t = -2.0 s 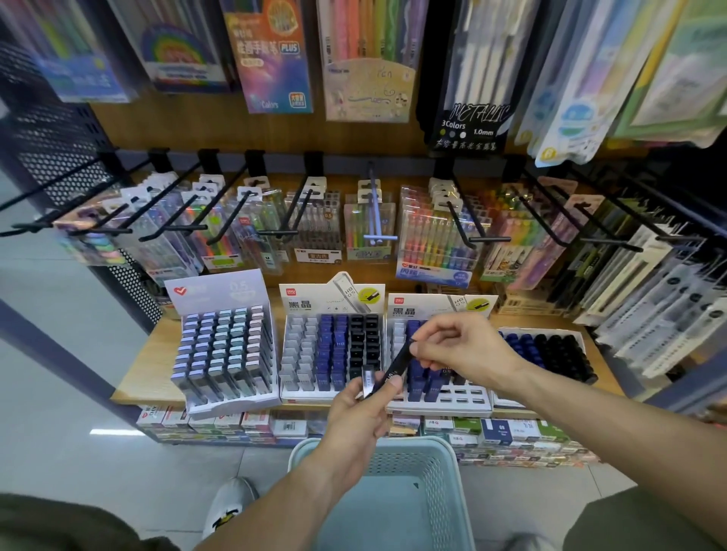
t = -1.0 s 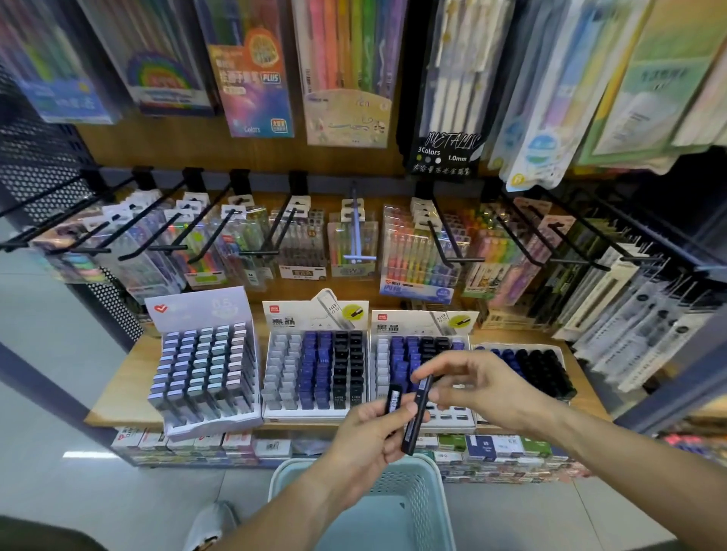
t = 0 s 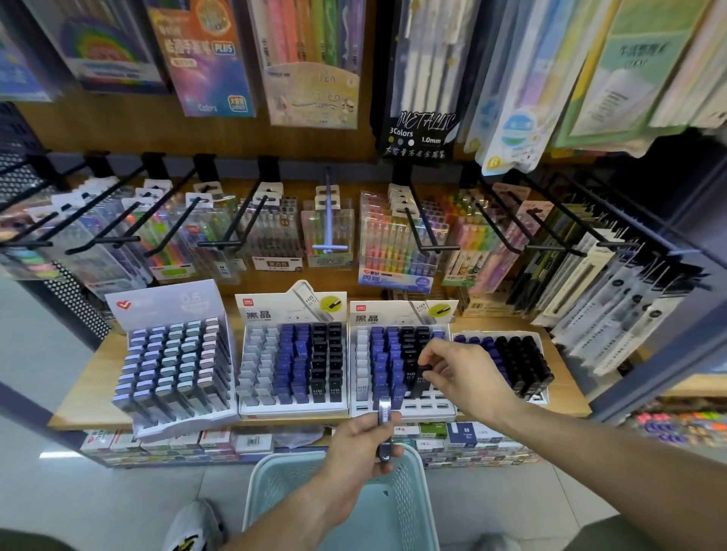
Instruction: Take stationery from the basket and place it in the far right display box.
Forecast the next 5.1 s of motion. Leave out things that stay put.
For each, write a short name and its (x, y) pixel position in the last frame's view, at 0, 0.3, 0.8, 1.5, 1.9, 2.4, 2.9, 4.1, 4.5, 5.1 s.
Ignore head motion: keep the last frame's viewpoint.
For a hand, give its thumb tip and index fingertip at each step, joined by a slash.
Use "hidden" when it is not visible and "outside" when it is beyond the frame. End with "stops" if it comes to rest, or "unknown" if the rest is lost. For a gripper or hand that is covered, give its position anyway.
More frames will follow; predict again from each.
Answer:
black and gold pencil lead case: (385, 427) (383, 428) (392, 421) (407, 425) (422, 419) (475, 375) (511, 369) (548, 379) (544, 378) (554, 379)
left hand: (394, 427)/(401, 419) (392, 428)/(399, 423) (396, 435)/(393, 420) (402, 435)/(390, 409) (423, 423)/(409, 404) (486, 390)/(477, 370) (509, 384)/(503, 371) (475, 423)/(503, 364) (476, 423)/(503, 363) (402, 429)/(440, 396)
right hand: (425, 375)/(422, 365) (417, 375)/(413, 366) (424, 367)/(414, 356) (432, 437)/(430, 423) (441, 449)/(440, 428) (467, 382)/(483, 378) (528, 354)/(522, 340) (561, 384)/(552, 374) (556, 387)/(546, 379) (558, 387)/(567, 364)

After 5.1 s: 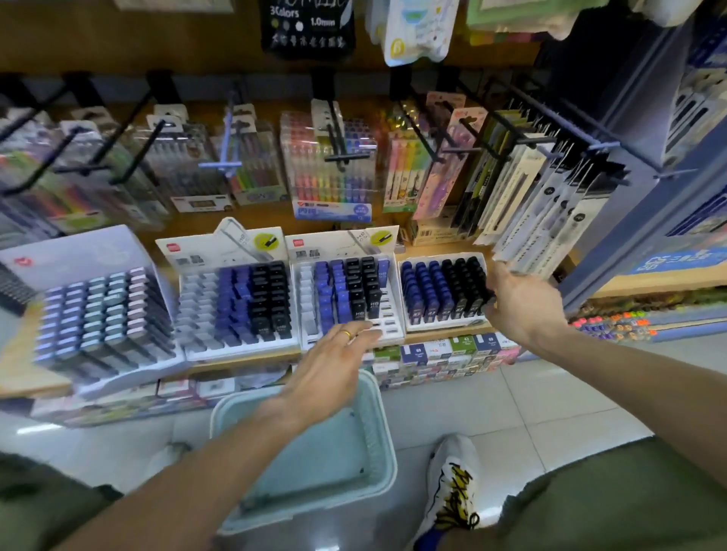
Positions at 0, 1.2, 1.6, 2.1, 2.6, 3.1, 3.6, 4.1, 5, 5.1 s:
translucent white pencil lead case: hidden hidden (300, 418) (280, 333) (274, 305) (306, 295) (309, 308) (308, 331) (305, 337) (305, 337)
left hand: (343, 362)/(378, 326) (243, 493)/(257, 483) (280, 441)/(285, 420) (254, 358)/(259, 333) (264, 309)/(272, 305) (271, 327)/(271, 316) (289, 353)/(287, 330) (289, 382)/(288, 338) (281, 368)/(276, 329) (245, 366)/(241, 336)
right hand: (489, 305)/(497, 282) (303, 487)/(296, 485) (308, 442)/(300, 413) (309, 337)/(304, 334) (289, 311)/(286, 334) (322, 281)/(308, 259) (318, 288)/(303, 272) (311, 323)/(302, 314) (287, 327)/(287, 305) (258, 337)/(256, 306)

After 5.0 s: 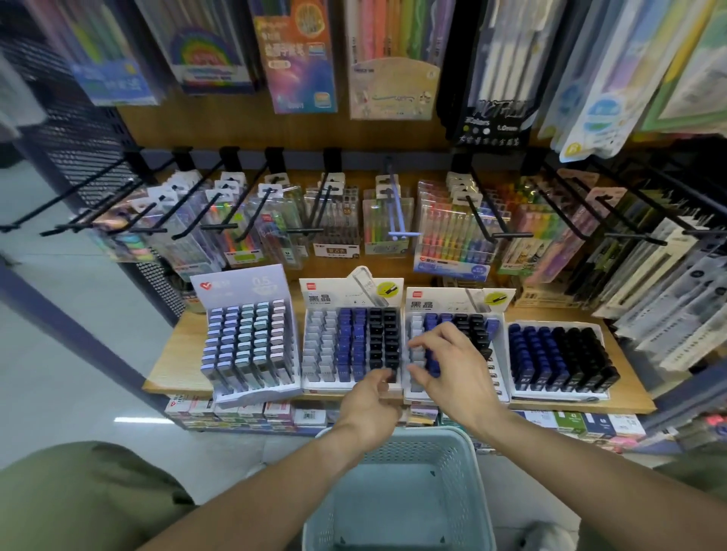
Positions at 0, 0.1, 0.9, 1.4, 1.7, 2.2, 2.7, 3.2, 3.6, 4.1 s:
lavender display box of pastel lead cases: (247, 341) (247, 341) (247, 339) (257, 329) (246, 327) stops
white display tray of navy and black lead cases: (559, 360) (559, 360) (559, 360) (559, 360) (559, 360) (559, 360) (559, 360) (545, 357) stops
left hand: (396, 405)/(390, 366) (367, 397)/(364, 368) (233, 386)/(211, 349) (239, 374)/(219, 335) (264, 369)/(236, 324) (399, 405)/(398, 394) (406, 390)/(403, 406) (495, 413)/(499, 365) (479, 404)/(499, 364) (320, 491)/(304, 457)
right hand: (409, 366)/(409, 346) (388, 372)/(388, 343) (265, 376)/(274, 342) (272, 370)/(282, 334) (346, 372)/(348, 341) (464, 405)/(475, 386) (472, 396)/(476, 378) (585, 403)/(618, 380) (583, 403)/(612, 387) (464, 491)/(477, 478)

